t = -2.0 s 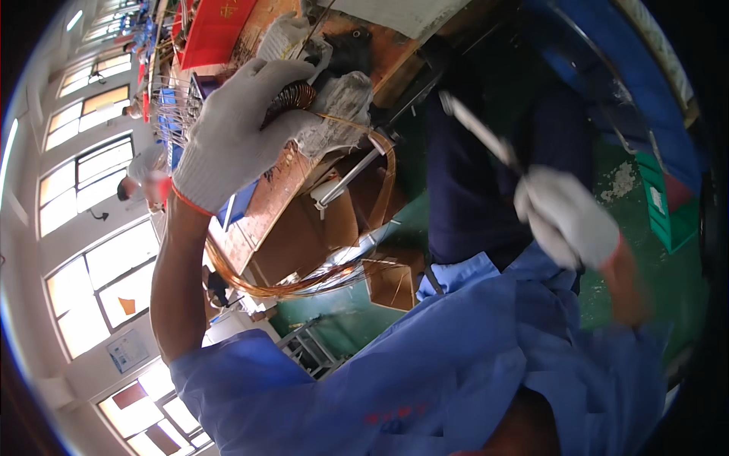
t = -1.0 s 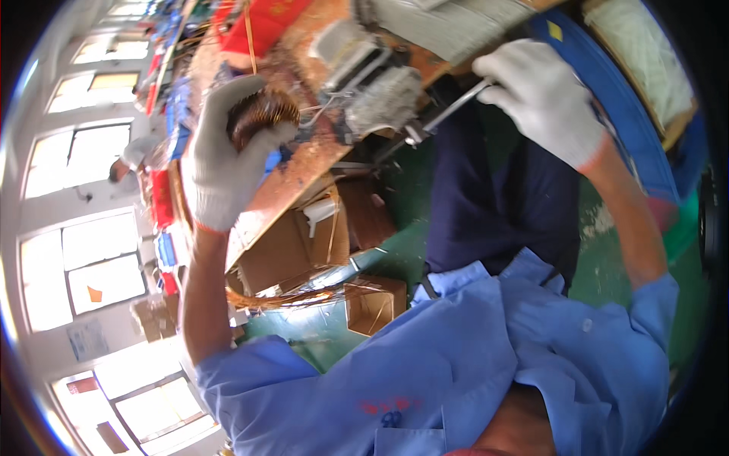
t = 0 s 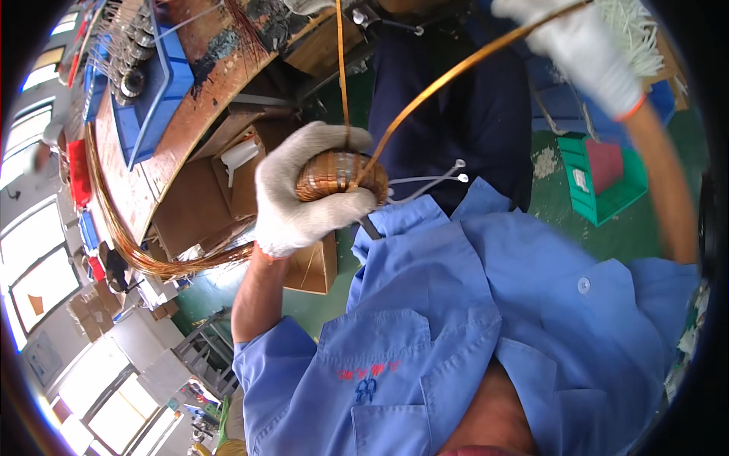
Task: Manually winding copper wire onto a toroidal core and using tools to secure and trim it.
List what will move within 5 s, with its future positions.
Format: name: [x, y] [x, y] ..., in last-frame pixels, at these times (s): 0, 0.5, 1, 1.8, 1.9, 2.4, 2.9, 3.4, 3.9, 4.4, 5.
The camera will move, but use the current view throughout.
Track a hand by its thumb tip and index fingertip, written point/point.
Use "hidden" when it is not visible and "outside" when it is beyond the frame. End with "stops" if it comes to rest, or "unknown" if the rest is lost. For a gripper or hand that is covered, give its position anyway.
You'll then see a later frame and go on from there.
copper-wound toroidal coil: [342, 179] [414, 175] [378, 116] outside outside outside stops
metal vise handle: [390, 23] [390, 23] [390, 23] [367, 39] [378, 32] outside [364, 41] stops
short reddish wire: hidden hidden hidden hidden hidden hidden hidden hidden [261, 60] [375, 131] [402, 102]
left hand: [377, 210]/[353, 143] [437, 195]/[417, 145] [319, 91]/[349, 63] outside outside/[228, 3] [264, 1]/[244, 1] [272, 41]/[239, 32] [225, 50]/[220, 56] [236, 42]/[242, 47] [234, 51]/[237, 44] [383, 63]/[413, 74]
right hand: [497, 11]/[487, 6] [448, 57]/[404, 81] [436, 127]/[435, 75] [379, 50]/[379, 23] [394, 36]/[394, 26] outside [413, 86]/[414, 77] [357, 106]/[356, 109] [260, 66]/[264, 76] [453, 175]/[447, 179] [512, 167]/[496, 134]

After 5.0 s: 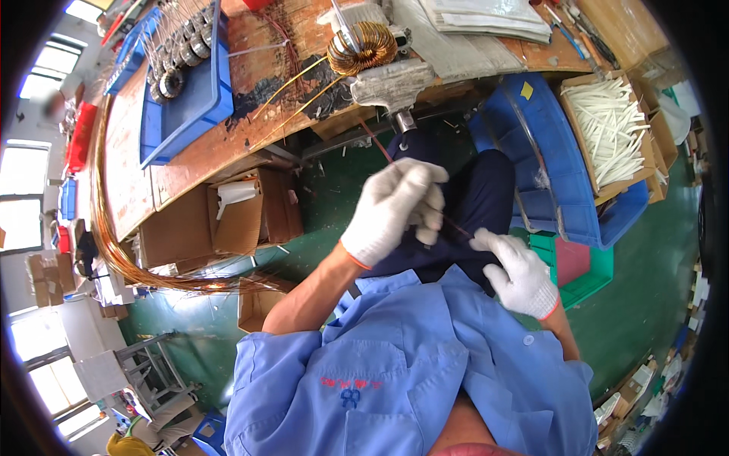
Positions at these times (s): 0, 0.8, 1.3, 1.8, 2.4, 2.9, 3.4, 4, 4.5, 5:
short reddish wire: [421, 196] [394, 74] [374, 61] [378, 64] [381, 70] [376, 80] [341, 73] [299, 68] [299, 68] hidden
left hand: [421, 163]/[437, 176] [336, 33]/[357, 41] [359, 69]/[356, 42] [367, 68]/[361, 51] [360, 66]/[360, 53] [356, 64]/[356, 44] [349, 71]/[346, 47] [364, 75]/[344, 38] [356, 77]/[344, 46] [349, 70]/[346, 51]
right hand: [491, 264]/[486, 236] [417, 94]/[415, 93] [399, 74]/[397, 73] [387, 74]/[384, 74] [384, 82]/[385, 72] [390, 90]/[388, 90] [421, 10]/[424, 15] [330, 4]/outside [383, 26]/[373, 18] [385, 19]/[387, 14]

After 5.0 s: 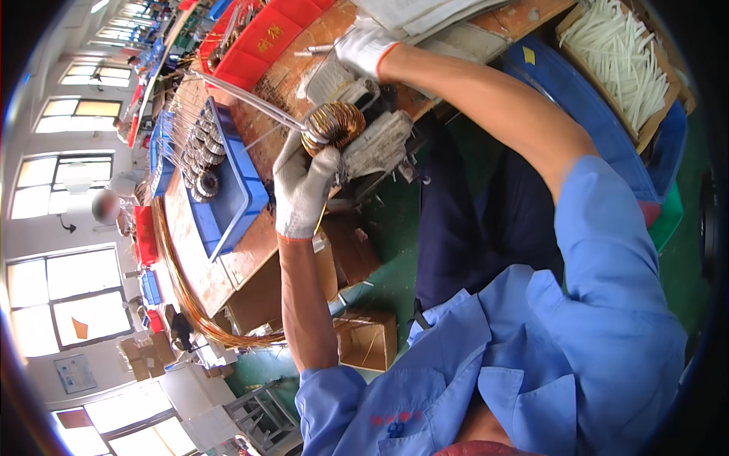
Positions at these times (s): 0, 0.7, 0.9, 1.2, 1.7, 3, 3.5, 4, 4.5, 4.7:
copper-wound toroidal coil: [333, 127] [321, 125] [324, 129] [325, 130] [323, 131] [334, 125] [285, 221] [375, 244] [436, 247] [444, 246]
white-tipped tool with wrapped handle: [333, 48] [413, 207] [383, 188] [373, 192] [399, 216] hidden hidden hidden hidden hidden
metal vise handle: [417, 176] [417, 176] [417, 176] [417, 176] [417, 176] [417, 164] [424, 143] stops
short reddish wire: hidden hidden hidden hidden hidden hidden [341, 220] [410, 202] [447, 192] [450, 184]
left hand: [327, 152]/[320, 127] [321, 145]/[313, 130] [326, 148]/[317, 129] [325, 149]/[319, 131] [323, 149]/[316, 131] [319, 139]/[319, 104] [285, 233]/[272, 192] [382, 260]/[379, 207] [454, 253]/[445, 212] [459, 243]/[450, 216]
right hand: [347, 63]/[347, 54] [448, 264]/[439, 254] [411, 245]/[407, 236] [389, 246]/[395, 247] [425, 273]/[429, 271] [422, 153]/[444, 146] [382, 248]/[388, 233] [474, 134]/[473, 139] [479, 135]/[471, 125] [463, 158]/[456, 157]

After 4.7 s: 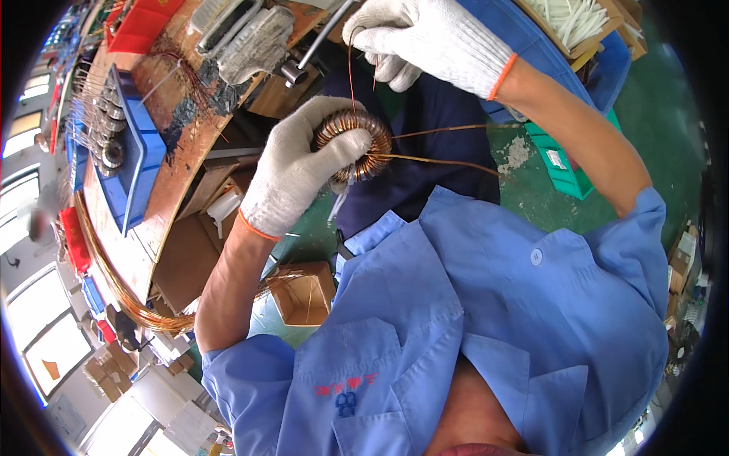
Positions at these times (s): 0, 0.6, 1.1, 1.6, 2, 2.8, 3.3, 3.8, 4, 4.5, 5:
copper-wound toroidal coil: [352, 146] [367, 127] [374, 129] [362, 99] [365, 102] [350, 104] [364, 114] [358, 149] [363, 177] [102, 105] [133, 31]
short reddish wire: [351, 71] [362, 72] [376, 88] [346, 60] [354, 82] [394, 98] [399, 81] [408, 123] [434, 165] hidden hidden
left hand: [367, 134]/[357, 115] [367, 101]/[374, 97] [378, 109]/[377, 102] [362, 88]/[356, 80] [377, 114]/[344, 83] [331, 108]/[324, 78] [366, 102]/[374, 78] [374, 151]/[357, 98] [390, 197]/[354, 117] [75, 109]/[90, 85] [95, 63]/[121, 19]
right hand: [362, 37]/[357, 43] [360, 86]/[347, 87] [378, 77]/[360, 68] [394, 123]/[391, 113] [396, 130]/[394, 119] [454, 56]/[446, 69] [424, 33]/[424, 45] [416, 105]/[408, 86] [482, 45]/[456, 56] outside/[433, 1] outside

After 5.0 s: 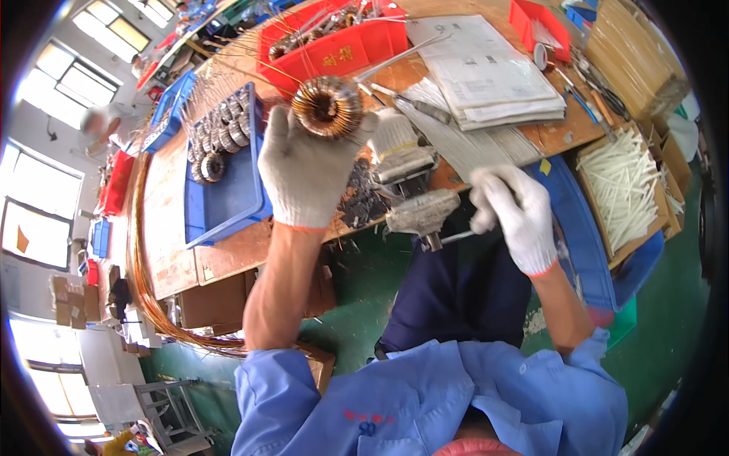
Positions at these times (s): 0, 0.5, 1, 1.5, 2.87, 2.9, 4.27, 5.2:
copper-wound toroidal coil: [327, 107] [411, 168] [390, 180] [277, 112] [273, 87] [274, 84] hidden hidden
left hand: [277, 105]/[319, 80] [353, 176]/[404, 133] [360, 175]/[393, 135] [281, 220]/[304, 167] [170, 131]/[178, 117] [167, 136]/[174, 121] [271, 187]/[312, 177] [306, 203]/[315, 197]
right hand: [486, 181]/[475, 179] [440, 201]/[453, 130] [402, 174]/[381, 121] [261, 135]/[234, 69] [252, 99]/[237, 87] [251, 97]/[237, 86] outside outside

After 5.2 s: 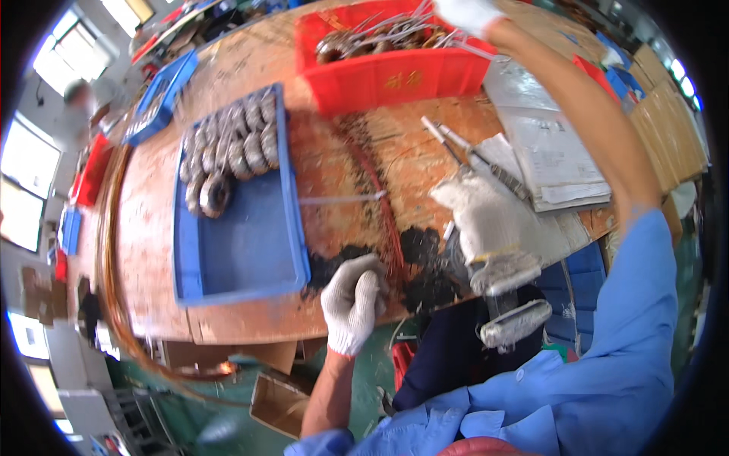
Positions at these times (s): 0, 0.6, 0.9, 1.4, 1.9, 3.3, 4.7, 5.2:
metal vise handle: [536, 339] [536, 339] [536, 339] [521, 339] [480, 312] [486, 359] stops
sparsely wound toroidal core: [214, 195] [226, 180] [262, 231] [537, 287] [528, 283] [539, 296] stops
left hand: [370, 273]/[379, 263] [235, 176]/[212, 182] [277, 212]/[271, 195] [530, 285]/[525, 257] [518, 279]/[515, 248] [184, 363]/[186, 360] unknown
right hand: outside [587, 319]/[583, 311] [547, 345]/[541, 342] [540, 326]/[539, 312] [471, 324]/[477, 310] [478, 352]/[469, 357] [643, 348]/[653, 312] [516, 64]/[505, 80]

